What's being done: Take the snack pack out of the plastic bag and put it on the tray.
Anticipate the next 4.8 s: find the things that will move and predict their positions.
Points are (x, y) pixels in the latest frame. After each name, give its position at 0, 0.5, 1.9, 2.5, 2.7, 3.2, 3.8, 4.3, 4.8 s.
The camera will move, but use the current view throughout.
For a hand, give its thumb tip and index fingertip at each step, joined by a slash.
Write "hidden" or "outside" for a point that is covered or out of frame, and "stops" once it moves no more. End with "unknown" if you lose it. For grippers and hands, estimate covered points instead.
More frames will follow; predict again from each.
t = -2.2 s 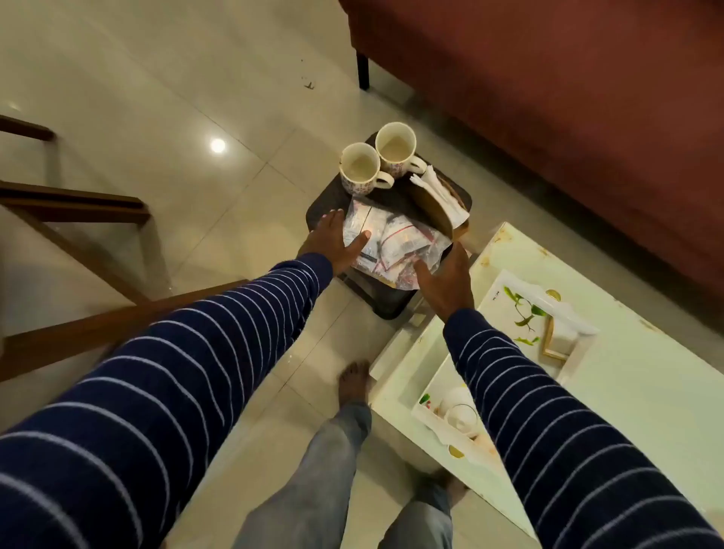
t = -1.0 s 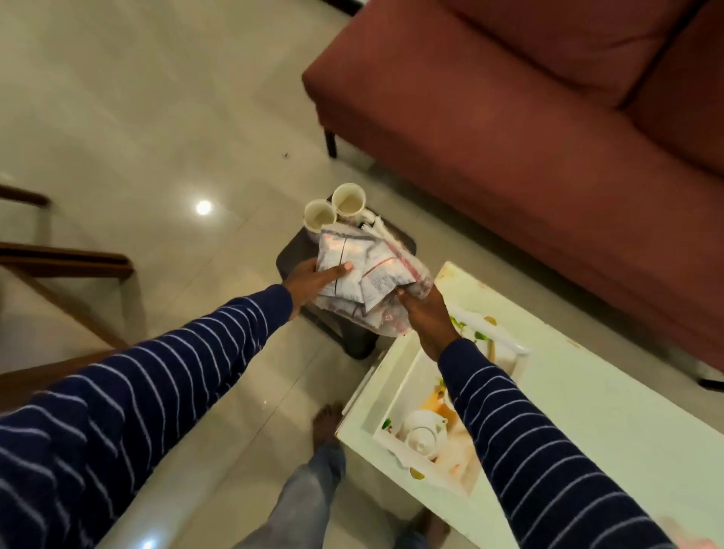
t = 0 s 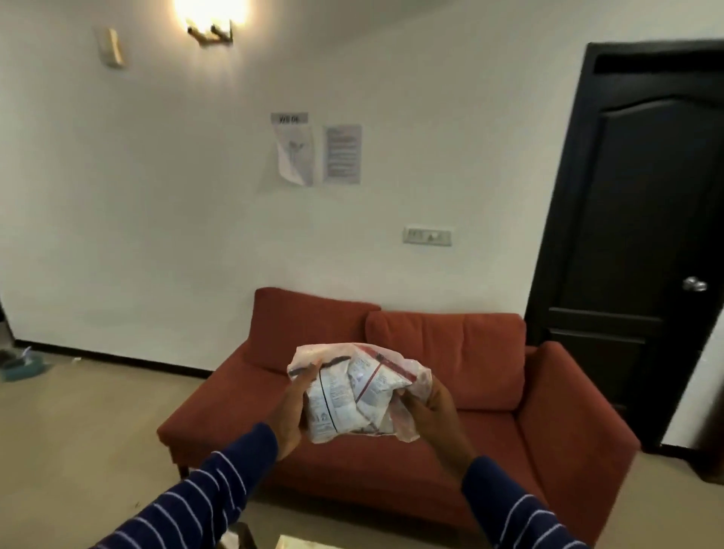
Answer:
clear plastic bag with red zipper: (359, 391) (375, 341) (428, 268) (421, 296) (426, 313) (427, 322) (412, 300) (395, 284) (413, 325)
salted peanuts packet: (330, 402) (333, 346) (385, 305) (378, 323) (379, 343) (369, 345) (359, 336) (344, 325) (349, 354)
red and yellow aloo bhujia packet: (379, 385) (398, 338) (447, 308) (435, 329) (438, 352) (433, 366) (420, 348) (404, 329) (409, 372)
left hand: (320, 364)/(339, 369) (324, 281)/(341, 297) (383, 173)/(391, 169) (405, 188)/(417, 189) (404, 190)/(413, 195) (392, 167)/(404, 182) (363, 162)/(375, 172) (337, 163)/(349, 172) (373, 193)/(384, 208)
right hand: (402, 391)/(399, 373) (429, 346)/(427, 329) (441, 168)/(441, 175) (415, 184)/(412, 190) (411, 180)/(407, 188) (407, 170)/(400, 178) (459, 189)/(452, 190) (508, 219)/(499, 224) (440, 222)/(426, 233)

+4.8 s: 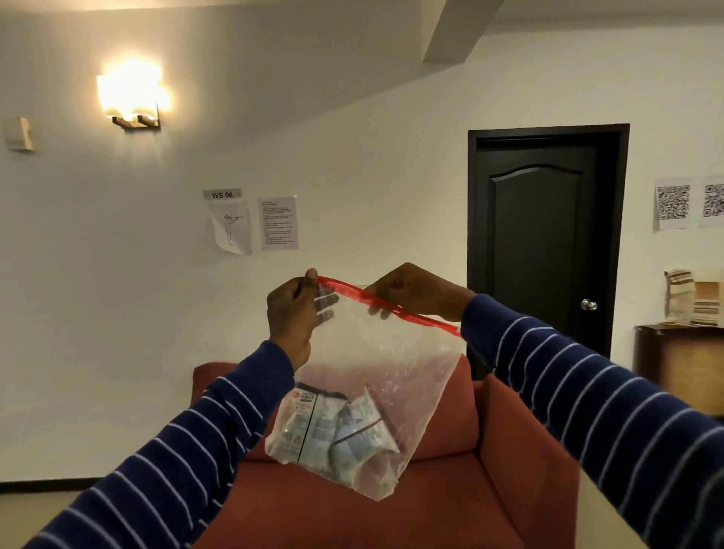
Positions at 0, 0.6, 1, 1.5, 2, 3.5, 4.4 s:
clear plastic bag with red zipper: (362, 387) (377, 390) (384, 363) (383, 387) (385, 380) (334, 482) (353, 470)
salted peanuts packet: (307, 427) (330, 429) (345, 394) (339, 416) (352, 407) (279, 499) (304, 505)
red and yellow aloo bhujia packet: (364, 434) (384, 436) (392, 400) (383, 433) (385, 421) (319, 535) (327, 522)
left hand: (313, 273)/(324, 285) (316, 271)/(290, 285) (334, 262)/(338, 289) (331, 300)/(336, 311) (354, 300)/(347, 333) (323, 347)/(331, 359) (335, 383)/(336, 399)
right hand: (373, 292)/(362, 301) (357, 299)/(361, 302) (351, 275)/(355, 275) (379, 284)/(385, 287) (359, 299)/(358, 310) (351, 398)/(358, 394) (367, 369)/(367, 382)

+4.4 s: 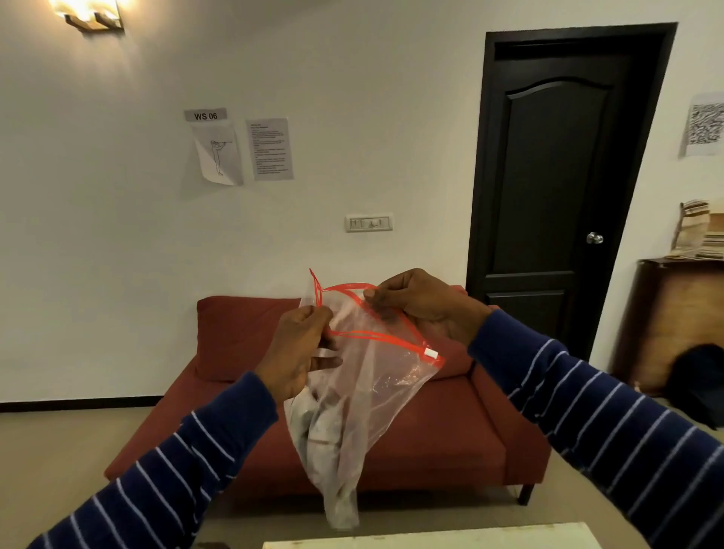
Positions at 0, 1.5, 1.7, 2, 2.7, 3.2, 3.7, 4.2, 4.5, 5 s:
clear plastic bag with red zipper: (351, 391) (384, 412) (374, 407) (366, 410) (360, 421) (352, 419) (332, 428) (283, 483) outside outside
salted peanuts packet: (303, 421) (339, 425) (343, 390) (347, 347) (356, 314) (344, 297) (358, 260) (311, 305) (297, 397) outside
red and yellow aloo bhujia packet: (326, 436) (383, 445) (378, 431) (369, 429) (364, 443) (346, 451) (331, 460) (270, 527) outside outside
left hand: (331, 308)/(333, 324) (374, 306)/(370, 336) (373, 315)/(368, 343) (324, 331)/(330, 349) (312, 315)/(342, 317) (301, 313)/(325, 309) (279, 348)/(295, 367) (238, 427)/(245, 452) (202, 530)/outside outside
right hand: (365, 293)/(365, 307) (374, 336)/(376, 327) (356, 331)/(352, 316) (359, 365)/(350, 350) (371, 320)/(345, 293) (337, 305)/(359, 263) (362, 266)/(354, 255) (301, 304)/(305, 302) (290, 405)/(296, 397) outside

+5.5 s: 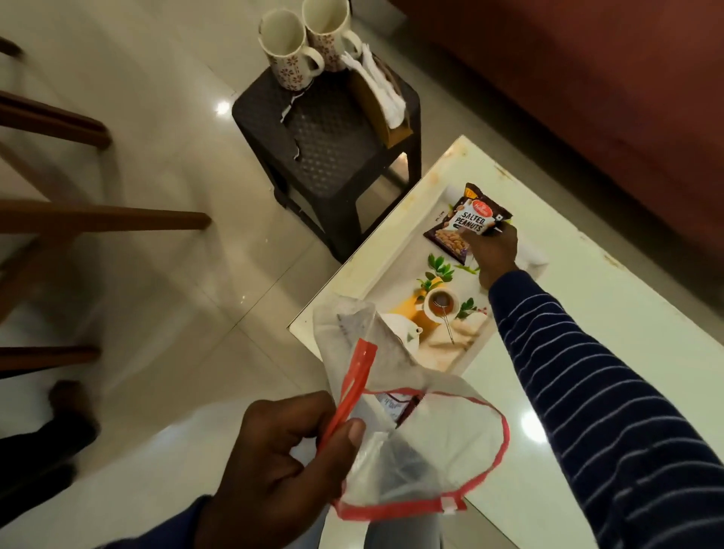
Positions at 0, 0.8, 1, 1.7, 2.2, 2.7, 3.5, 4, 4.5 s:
clear plastic bag with red zipper: (402, 421) hidden hidden hidden hidden hidden hidden outside (463, 476)
red and yellow aloo bhujia packet: (396, 405) hidden hidden hidden hidden hidden hidden outside (516, 253)
right hand: (460, 234)/(484, 225) outside unknown

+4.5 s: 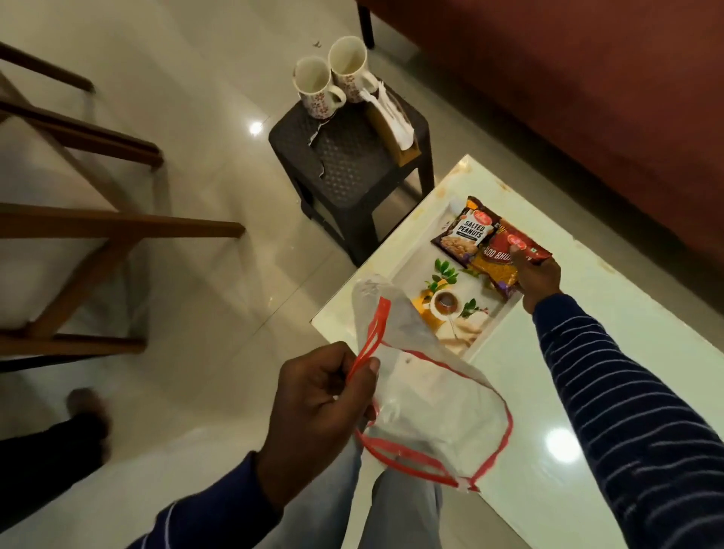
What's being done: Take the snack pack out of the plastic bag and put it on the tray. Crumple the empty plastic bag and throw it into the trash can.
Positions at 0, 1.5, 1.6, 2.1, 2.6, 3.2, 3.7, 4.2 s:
clear plastic bag with red zipper: (428, 398) (418, 493) (386, 498) (396, 508) (386, 514) (364, 416) (406, 407) outside
red and yellow aloo bhujia packet: hidden hidden (388, 439) outside (616, 320) (479, 269) (487, 259) (487, 259)
left hand: (374, 360)/(374, 385) (384, 512)/outside (356, 454)/(365, 464) (339, 444)/(346, 461) (328, 438)/(327, 472) (324, 395)/(321, 426) (347, 371)/(356, 403) unknown
right hand: (510, 247)/(518, 252) (415, 472)/(411, 450) (425, 492)/(406, 478) unknown

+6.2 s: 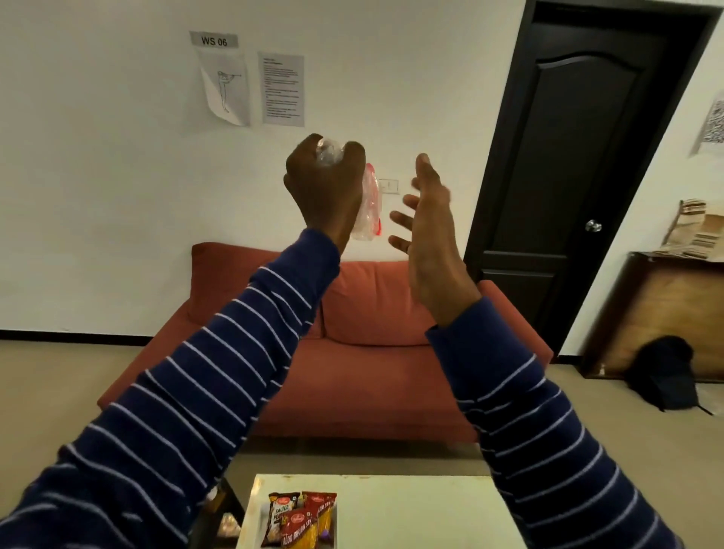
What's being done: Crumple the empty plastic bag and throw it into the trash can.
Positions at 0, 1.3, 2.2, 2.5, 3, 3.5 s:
clear plastic bag with red zipper: (356, 192) (687, 258) (680, 385) (703, 429) (677, 504) (628, 521)
left hand: (359, 145)/(349, 162) (715, 237)/(682, 242) (670, 354)/(673, 369) outside/(672, 407) outside/(654, 546) outside
right hand: (415, 156)/(393, 179) outside/(714, 252) (679, 399)/(668, 391) (715, 444)/(709, 441) (688, 509)/(686, 507) (643, 529)/(648, 533)

